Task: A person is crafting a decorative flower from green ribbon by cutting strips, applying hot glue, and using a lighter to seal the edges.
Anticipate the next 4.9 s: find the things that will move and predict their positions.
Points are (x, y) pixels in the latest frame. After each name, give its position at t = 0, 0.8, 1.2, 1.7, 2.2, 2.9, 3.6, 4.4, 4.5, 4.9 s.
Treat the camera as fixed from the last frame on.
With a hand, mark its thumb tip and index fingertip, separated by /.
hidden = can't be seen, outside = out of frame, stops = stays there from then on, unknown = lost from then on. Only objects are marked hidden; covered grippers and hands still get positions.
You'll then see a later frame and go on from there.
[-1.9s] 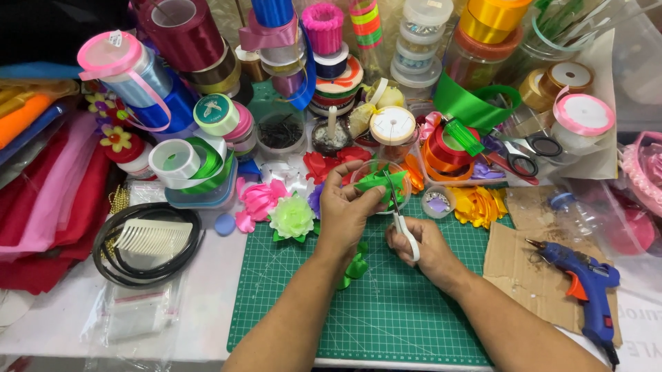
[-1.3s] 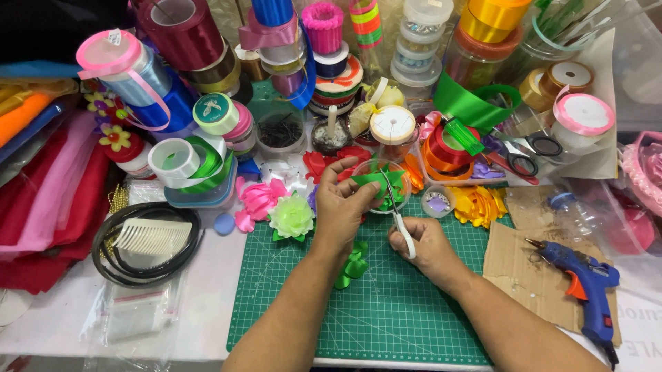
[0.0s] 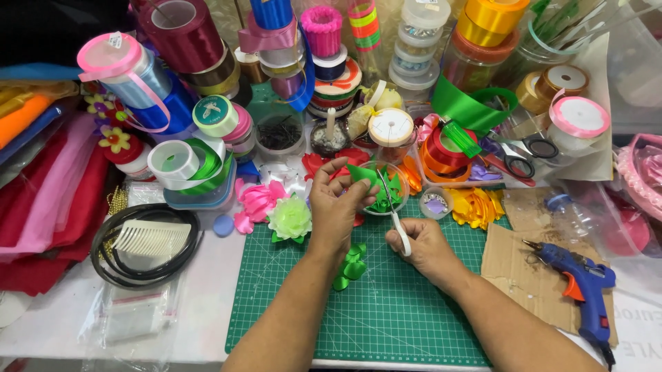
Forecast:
white-handled scissors: (395, 215) (459, 198) (408, 213) (399, 222) (399, 222) (395, 218) stops
small green ribbon piece: (363, 177) (410, 205) (375, 173) (383, 181) (384, 182) (373, 183) (380, 188) (375, 185) stops
left hand: (367, 182)/(346, 162) (412, 213)/(397, 185) (372, 180)/(350, 159) (380, 185)/(356, 160) (381, 187)/(358, 161) (373, 187)/(353, 158) (378, 186)/(358, 164) (376, 184)/(356, 162) (375, 184)/(355, 161) (372, 182)/(350, 160)
right hand: (381, 229)/(397, 250) (419, 205)/(423, 213) (395, 229)/(393, 232) (383, 242)/(385, 244) (383, 239)/(391, 248) (380, 236)/(399, 252) (386, 235)/(391, 247) (382, 232)/(397, 250) stops

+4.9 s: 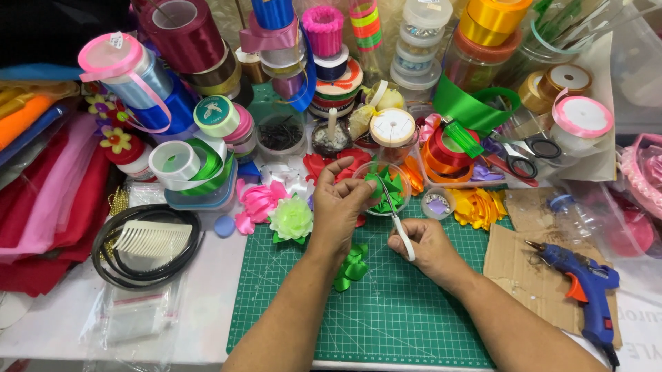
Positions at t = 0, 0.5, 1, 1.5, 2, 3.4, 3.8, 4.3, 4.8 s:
white-handled scissors: (396, 217) (397, 217) (398, 216) (397, 217) (405, 206) (406, 164) (436, 186) (499, 166) (511, 158)
clear cup of green ribbon scraps: (383, 189) (383, 189) (383, 189) (383, 189) (383, 189) (380, 188) (384, 190) (392, 193) (288, 281)
left hand: (374, 183)/(352, 161) (379, 187)/(358, 163) (379, 187)/(359, 162) (376, 185)/(356, 162) (363, 176)/(352, 160) (360, 172)/(355, 173) (369, 185)/(366, 183) (367, 182)/(367, 180) (259, 273)/(257, 272)
right hand: (382, 235)/(399, 253) (386, 234)/(394, 252) (384, 235)/(400, 252) (382, 235)/(400, 252) (390, 223)/(402, 240) (411, 191)/(420, 192) (420, 211)/(425, 218) (467, 187)/(471, 197) (481, 175)/(492, 189)

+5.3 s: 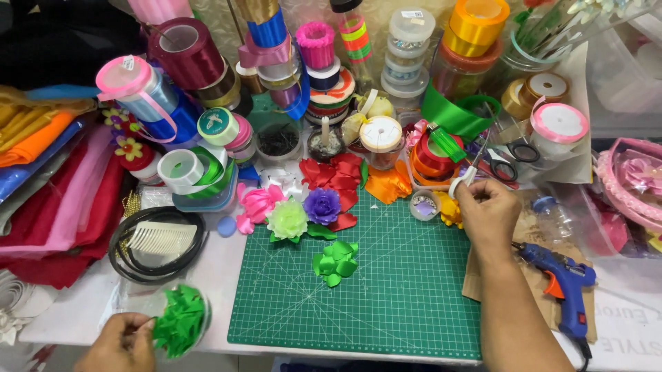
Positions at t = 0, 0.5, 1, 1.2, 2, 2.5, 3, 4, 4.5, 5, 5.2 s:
white-handled scissors: (472, 168) (483, 168) (478, 161) (479, 157) (476, 171) stops
small green ribbon piece: hidden hidden (314, 285) (326, 284) (368, 280) (389, 278) stops
clear cup of green ribbon scraps: (181, 321) (205, 287) stops
candle in round holder: (326, 143) (326, 143) (326, 143) (326, 143) (326, 143) (326, 143) (326, 138) (367, 199) (399, 228) (393, 227) (393, 227)
green lighter: (446, 144) (446, 144) (446, 144) (446, 144) (446, 144) (446, 144) (442, 139) (468, 174) (441, 226) (431, 216) (426, 215)
left hand: (148, 324)/(147, 324) (180, 295)/(179, 290) (309, 287)/(310, 286) (391, 298)/(389, 291) (384, 293)/(387, 274) (333, 150)/(310, 136) (331, 139)/(310, 106) (368, 186)/(344, 130) (408, 221)/(392, 178) (378, 220)/(361, 191) (362, 219)/(333, 197)
right hand: (461, 186)/(464, 198) (471, 184)/(487, 194) (472, 169)/(487, 175) (474, 168)/(488, 172) (368, 243)/(372, 242) (444, 167)/(447, 165) (438, 153)/(451, 138) (462, 182)/(464, 164) (437, 224)/(424, 218) (429, 201)/(429, 233) (424, 199)/(417, 221)

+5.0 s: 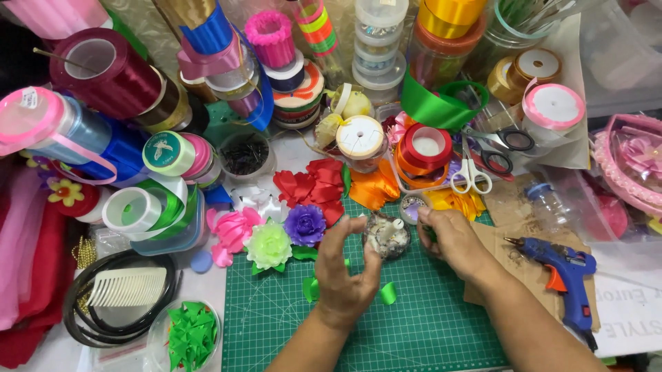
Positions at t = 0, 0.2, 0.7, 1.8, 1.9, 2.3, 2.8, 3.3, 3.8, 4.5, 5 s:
small green ribbon piece: (388, 293) (388, 293) (388, 293) (388, 293) (388, 293) (388, 293) (388, 293) (388, 293) (388, 298) (405, 272) (404, 274)
green lighter: (426, 227) (421, 227) (415, 225) (417, 219) (417, 219) (420, 218) (440, 139) (437, 145) stops
left hand: (369, 244)/(347, 221) (352, 251)/(316, 240) (354, 253)/(320, 243) (350, 252)/(315, 241) (351, 253)/(316, 241) (350, 252)/(315, 241) (339, 245)/(297, 221) (385, 319)/(373, 298) (392, 315)/(375, 291) (402, 282)/(399, 286) (388, 262)/(387, 269)
right hand: (422, 209)/(426, 245) (417, 207)/(411, 233) (409, 206)/(426, 241) (412, 200)/(435, 247) (414, 201)/(435, 249) (416, 199)/(438, 245) (438, 147)/(443, 126) (424, 275)/(414, 268) (393, 300)/(395, 291) (408, 279)/(406, 273) (405, 277)/(407, 270)

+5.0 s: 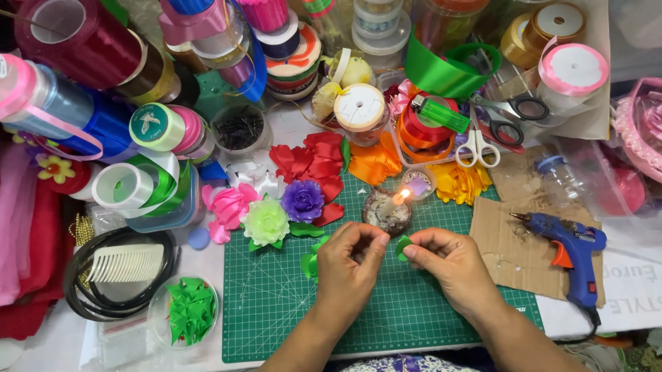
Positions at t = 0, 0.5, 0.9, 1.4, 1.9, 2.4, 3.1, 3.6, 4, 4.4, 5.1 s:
small green ribbon piece: (403, 248) (430, 194) (422, 189) (417, 186) (414, 188) (412, 197) (399, 213) (374, 250) (388, 244) (405, 225) (416, 191)
left hand: (386, 236)/(385, 243) (355, 242)/(357, 237) (356, 242)/(354, 236) (355, 242)/(354, 237) (355, 242)/(353, 237) (354, 242)/(353, 236) (354, 243)/(352, 237) (376, 253)/(359, 222) (375, 251)/(360, 222) (380, 251)/(359, 220) (371, 247)/(355, 219)
right hand: (405, 252)/(406, 245) (433, 204)/(440, 198) (422, 196)/(430, 194) (414, 194)/(422, 191) (412, 197)/(418, 190) (411, 203)/(418, 201) (398, 219)/(403, 217) (374, 256)/(379, 259) (388, 250)/(386, 245) (404, 232)/(405, 239) (412, 198)/(417, 206)

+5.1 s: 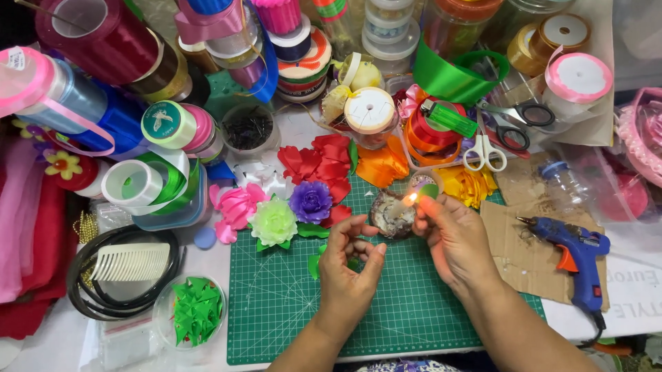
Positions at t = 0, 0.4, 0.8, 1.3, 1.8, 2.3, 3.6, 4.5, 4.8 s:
small green ribbon piece: (427, 193) (423, 199) (416, 209) (405, 214) (389, 235) (393, 254) (400, 251) stops
left hand: (382, 248)/(366, 220) (381, 248)/(365, 220) (381, 247)/(364, 221) (381, 248)/(364, 220) (384, 249)/(365, 225) (386, 258)/(378, 228) (400, 257)/(396, 243) (398, 258)/(395, 252) (392, 253)/(392, 252)
right hand: (422, 200)/(427, 208) (419, 204)/(425, 215) (411, 214)/(418, 227) (402, 222)/(404, 229) (387, 242)/(383, 244) (397, 265)/(396, 240) (406, 256)/(401, 246) (403, 256)/(401, 252) (409, 252)/(393, 248)

